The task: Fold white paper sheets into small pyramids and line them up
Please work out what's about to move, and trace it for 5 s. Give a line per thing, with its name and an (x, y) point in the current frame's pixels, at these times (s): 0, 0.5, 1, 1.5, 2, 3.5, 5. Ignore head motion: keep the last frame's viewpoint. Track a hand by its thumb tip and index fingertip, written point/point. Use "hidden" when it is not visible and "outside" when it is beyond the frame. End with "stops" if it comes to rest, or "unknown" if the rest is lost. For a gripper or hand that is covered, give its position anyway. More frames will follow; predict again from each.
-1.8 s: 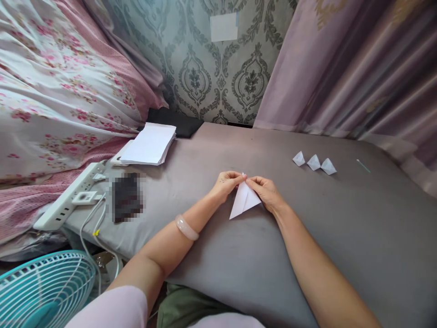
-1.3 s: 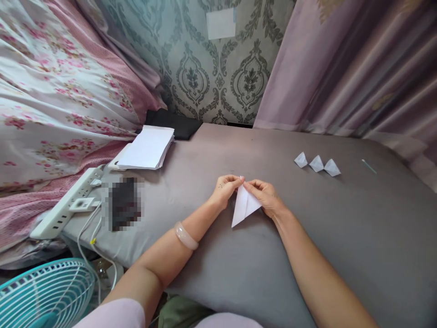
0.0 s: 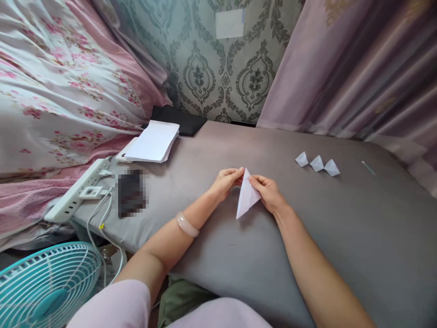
folded white paper sheet: (247, 194) (255, 188) (249, 180) (248, 180) (245, 188) stops
left hand: (246, 169)/(246, 177) (256, 181)/(254, 181) (247, 185)/(248, 185) (241, 181)/(242, 179) (237, 183)/(244, 181) (237, 183)/(239, 185) (234, 188)/(241, 190)
right hand: (250, 178)/(247, 180) (261, 173)/(258, 175) (256, 172)/(256, 167) (254, 184)/(254, 175) (256, 191)/(249, 178) (251, 190)/(244, 190) (243, 193)/(244, 186)

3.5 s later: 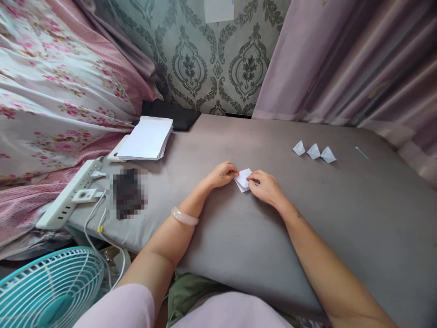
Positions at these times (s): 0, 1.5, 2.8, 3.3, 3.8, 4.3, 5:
left hand: (237, 175)/(239, 177) (235, 181)/(241, 182) (245, 177)/(248, 176) (235, 179)/(240, 179) (238, 184)/(240, 181) (241, 186)/(240, 183) (235, 178)/(234, 181)
right hand: (251, 181)/(245, 182) (244, 184)/(244, 177) (249, 195)/(250, 183) (245, 197)/(242, 187) (249, 192)/(248, 185) (249, 187)/(248, 187) (259, 184)/(257, 188)

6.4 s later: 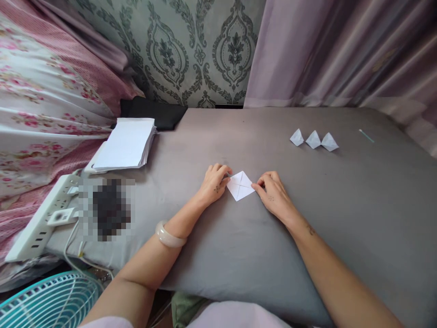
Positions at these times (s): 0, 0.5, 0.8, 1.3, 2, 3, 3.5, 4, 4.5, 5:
folded white paper sheet: (240, 186) (238, 187) (236, 185) (237, 186) (238, 185) (228, 192) (239, 166) (241, 176) (238, 178) (238, 178)
left hand: (227, 178)/(232, 175) (229, 182)/(242, 181) (228, 178)/(225, 175) (227, 177)/(224, 179) (232, 181)/(226, 179) (230, 173)/(230, 167) (235, 176)/(231, 173) (231, 177)/(233, 177) (229, 184)/(229, 186) (229, 179)/(225, 183)
right hand: (255, 184)/(258, 187) (247, 187)/(239, 179) (238, 189)/(238, 176) (240, 177)/(239, 183) (240, 181)/(242, 167) (239, 188)/(237, 185) (241, 176)/(243, 174) (253, 176)/(245, 175) (248, 185)/(245, 184) (247, 177)/(251, 183)

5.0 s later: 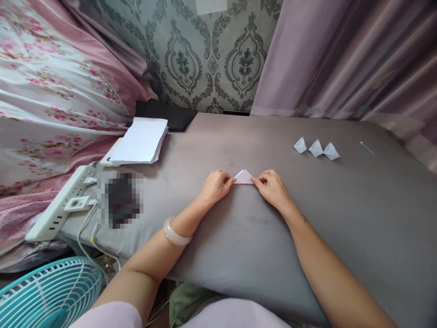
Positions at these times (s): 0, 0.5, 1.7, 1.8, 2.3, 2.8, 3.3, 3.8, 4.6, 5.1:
left hand: (235, 179)/(231, 183) (234, 180)/(230, 183) (230, 181)/(244, 177) (231, 180)/(244, 177) (224, 172)/(227, 173) (232, 179)/(229, 181) (235, 174)/(241, 174) (238, 178)/(247, 178) (243, 176)/(245, 176) (244, 176)/(242, 173)
right hand: (252, 178)/(256, 184) (252, 178)/(256, 184) (256, 178)/(258, 179) (257, 179)/(256, 176) (255, 184)/(242, 180) (255, 184)/(244, 178) (255, 183)/(243, 178) (266, 182)/(253, 179) (303, 164)/(297, 151) (251, 182)/(248, 178)

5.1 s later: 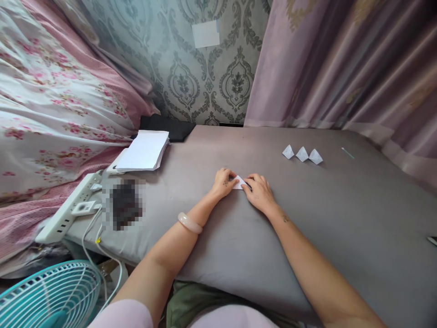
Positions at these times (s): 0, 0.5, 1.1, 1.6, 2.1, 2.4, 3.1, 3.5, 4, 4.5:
folded white paper sheet: (239, 183) (243, 173) (246, 182) (249, 181) (248, 177) (244, 173) (247, 174) (248, 180) (249, 194) (245, 178)
left hand: (237, 180)/(236, 178) (241, 177)/(236, 176) (246, 179)/(243, 181) (243, 179)/(242, 181) (242, 178)/(241, 179) (239, 174)/(237, 176) (242, 175)/(242, 176) (242, 172)/(247, 181) (247, 192)/(246, 197) (244, 181)/(240, 179)
right hand: (243, 185)/(241, 182) (247, 178)/(248, 175) (252, 172)/(251, 169) (257, 167)/(248, 174) (250, 174)/(248, 180) (254, 171)/(251, 169) (248, 174)/(248, 175) (251, 180)/(245, 182) (252, 193)/(249, 200) (250, 180)/(247, 180)

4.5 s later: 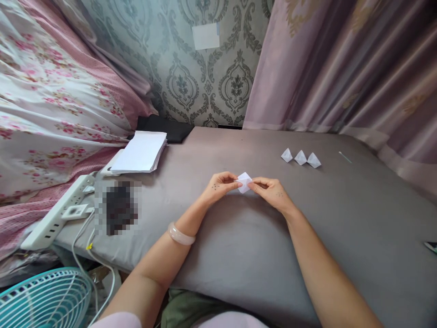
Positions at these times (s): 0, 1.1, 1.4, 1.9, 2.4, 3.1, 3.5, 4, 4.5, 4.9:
folded white paper sheet: (244, 182) (240, 183) (241, 183) (242, 179) (246, 190) (247, 193) (242, 187) (240, 190) stops
left hand: (243, 185)/(239, 183) (239, 175)/(239, 177) (239, 177)/(238, 178) (238, 175)/(236, 176) (244, 191)/(242, 191) (246, 187)/(242, 190) (240, 184)/(238, 188) (235, 187)/(235, 187) (235, 197)/(237, 192) (236, 192)/(236, 195)
right hand: (249, 184)/(246, 184) (244, 180)/(242, 177) (245, 180)/(243, 187) (244, 178)/(240, 180) (247, 180)/(247, 189) (246, 182)/(244, 189) (246, 185)/(245, 188) (246, 188)/(244, 188) (251, 194)/(243, 194) (246, 196)/(243, 195)

